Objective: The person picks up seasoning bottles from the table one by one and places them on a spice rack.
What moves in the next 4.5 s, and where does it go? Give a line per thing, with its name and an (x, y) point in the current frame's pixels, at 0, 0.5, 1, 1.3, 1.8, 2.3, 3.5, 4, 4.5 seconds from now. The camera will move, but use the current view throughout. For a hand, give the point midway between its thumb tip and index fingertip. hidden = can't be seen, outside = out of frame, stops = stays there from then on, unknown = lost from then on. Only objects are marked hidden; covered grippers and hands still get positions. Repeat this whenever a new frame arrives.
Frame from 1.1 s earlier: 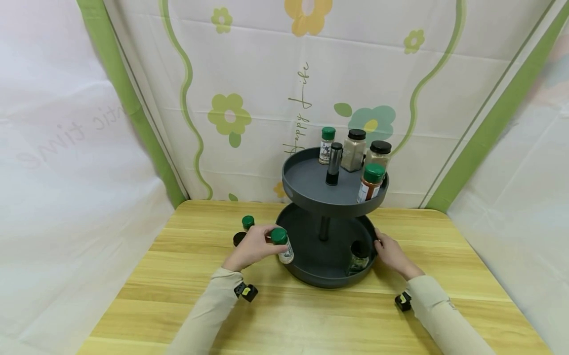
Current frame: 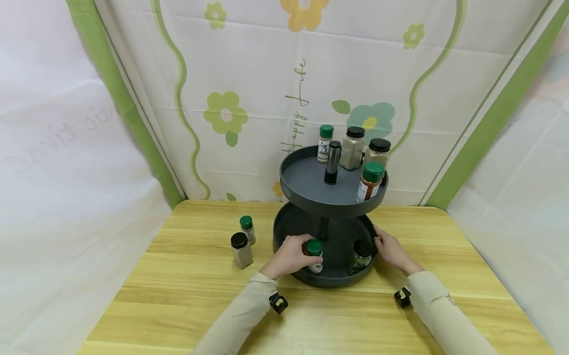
green-capped white seasoning bottle: (314, 256) (325, 262) (331, 267) (334, 268) stops
left hand: (321, 255) (332, 264) (340, 270) (343, 271) (345, 270) (312, 253) (243, 234) (244, 246) (244, 250)

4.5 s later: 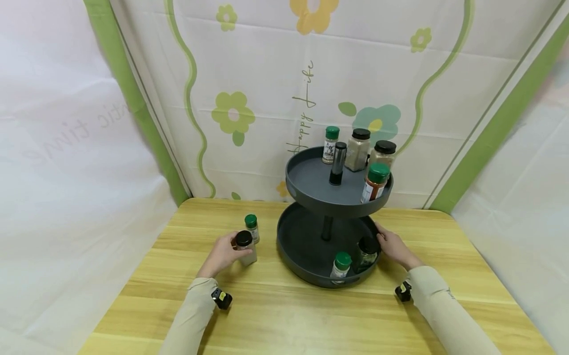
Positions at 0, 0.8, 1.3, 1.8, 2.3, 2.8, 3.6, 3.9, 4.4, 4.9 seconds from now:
black-capped square jar of beige seasoning: (245, 248) (252, 249) (261, 239) (275, 232) (293, 238) (300, 245) (309, 254) stops
left hand: (248, 248) (256, 249) (264, 240) (279, 232) (297, 235) (305, 243) (315, 255) (315, 255) (301, 247) (265, 220)

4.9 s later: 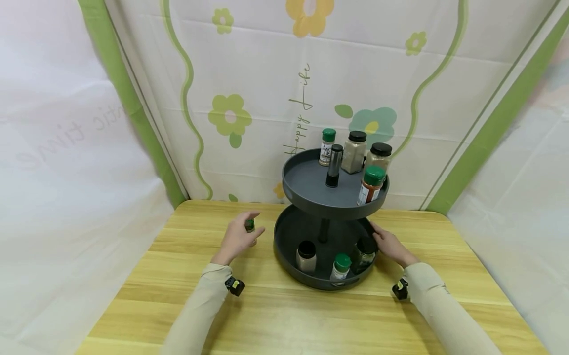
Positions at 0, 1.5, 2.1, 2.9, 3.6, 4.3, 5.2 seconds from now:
small green-capped seasoning bottle: (250, 227) (249, 231) (249, 231) (256, 226) (272, 222) (283, 229) (285, 235)
left hand: (262, 222) (251, 226) (252, 230) (258, 225) (277, 219) (287, 228) (290, 233)

